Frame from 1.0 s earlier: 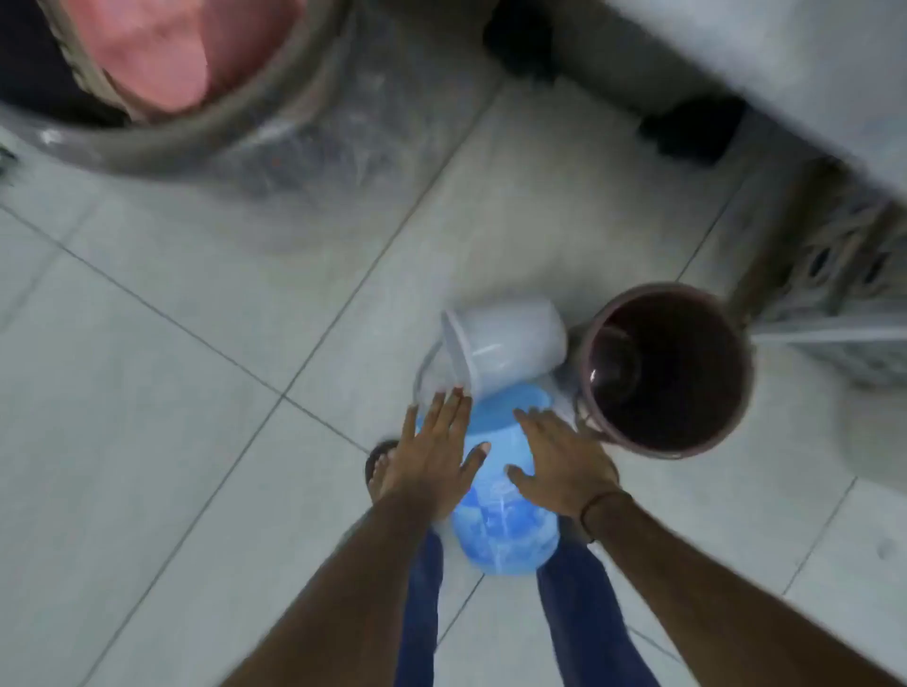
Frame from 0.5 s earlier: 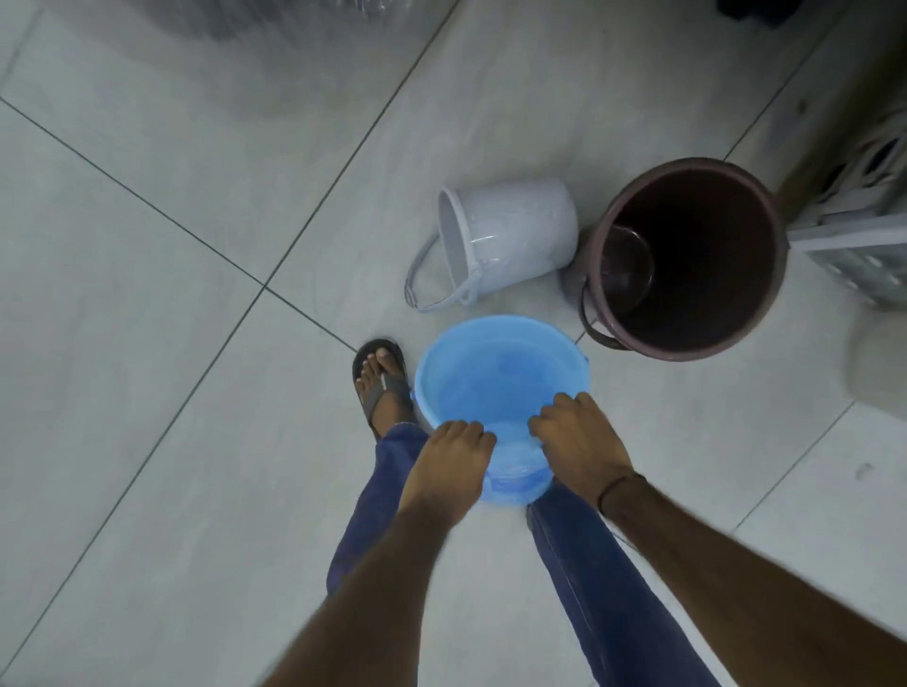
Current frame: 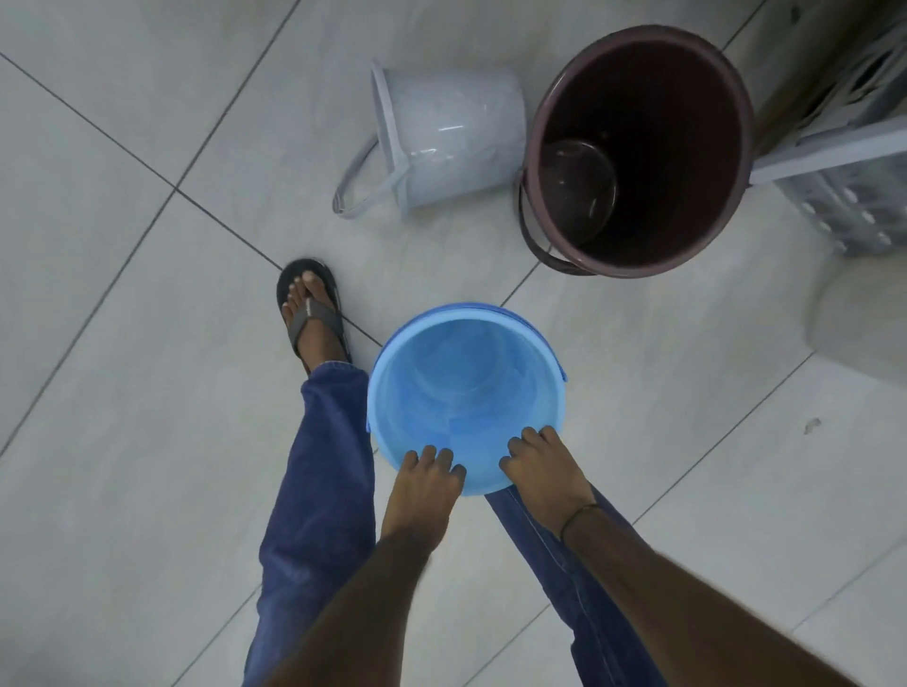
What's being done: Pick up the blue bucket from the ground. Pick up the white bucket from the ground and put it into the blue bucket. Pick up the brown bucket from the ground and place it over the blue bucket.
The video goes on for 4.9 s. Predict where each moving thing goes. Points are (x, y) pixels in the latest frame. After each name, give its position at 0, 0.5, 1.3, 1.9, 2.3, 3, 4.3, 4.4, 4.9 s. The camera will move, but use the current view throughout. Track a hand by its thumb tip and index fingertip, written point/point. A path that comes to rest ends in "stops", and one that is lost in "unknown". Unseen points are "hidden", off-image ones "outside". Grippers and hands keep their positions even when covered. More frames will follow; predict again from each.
blue plastic bucket: (466, 398) (474, 402) (474, 402) (474, 402) (474, 402) (474, 402) (831, 80) (814, 108) (639, 186)
small white bucket: (448, 136) (448, 136) (351, 102) (365, 135) (428, 224) (469, 402) (903, 71) (866, 99) (655, 173)
left hand: (432, 494)/(449, 474) (416, 258)/(404, 250) (348, 177)/(342, 155) (321, 216)/(334, 205) (310, 394)/(334, 372) (412, 486)/(424, 462) (873, 403)/(844, 322) (816, 293)/(796, 254) (602, 254)/(627, 233)
right hand: (529, 475)/(518, 468) (462, 219)/(435, 197) (411, 119)/(393, 127) (432, 174)/(426, 189) (547, 388)/(533, 390) (507, 491)/(511, 489) outside outside (752, 284)/(732, 284)

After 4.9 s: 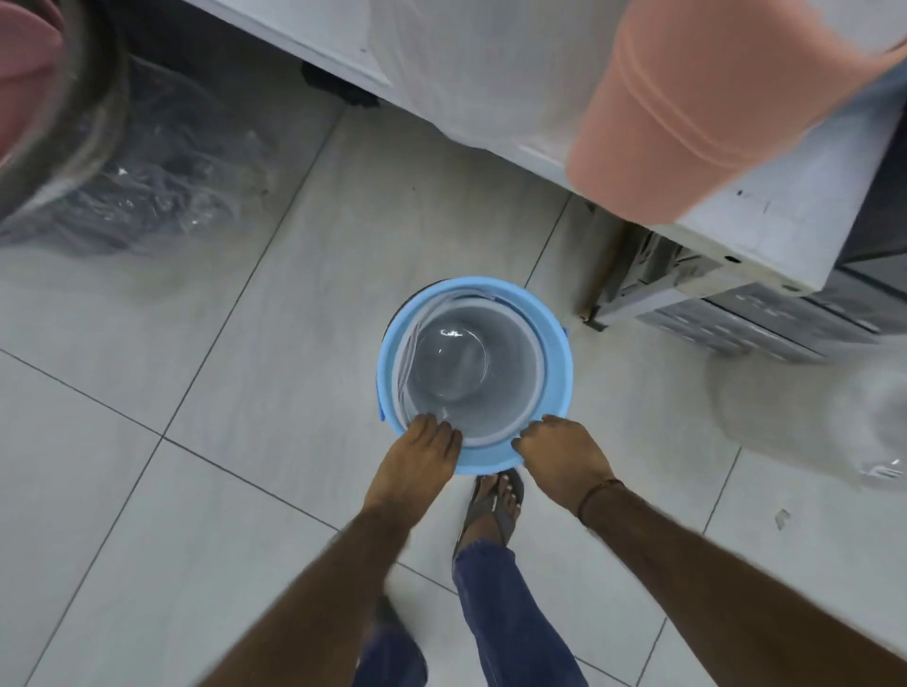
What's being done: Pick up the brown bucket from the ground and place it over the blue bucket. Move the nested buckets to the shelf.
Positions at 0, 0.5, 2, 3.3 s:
blue plastic bucket: (475, 375) (473, 380) (43, 186) outside
small white bucket: (472, 371) (473, 368) outside hidden
brown plastic bucket: (469, 357) (469, 357) outside outside
left hand: (425, 455)/(445, 431) (411, 368)/(382, 381) outside unknown
right hand: (539, 454)/(532, 454) (538, 360)/(561, 342) outside/(67, 13) unknown

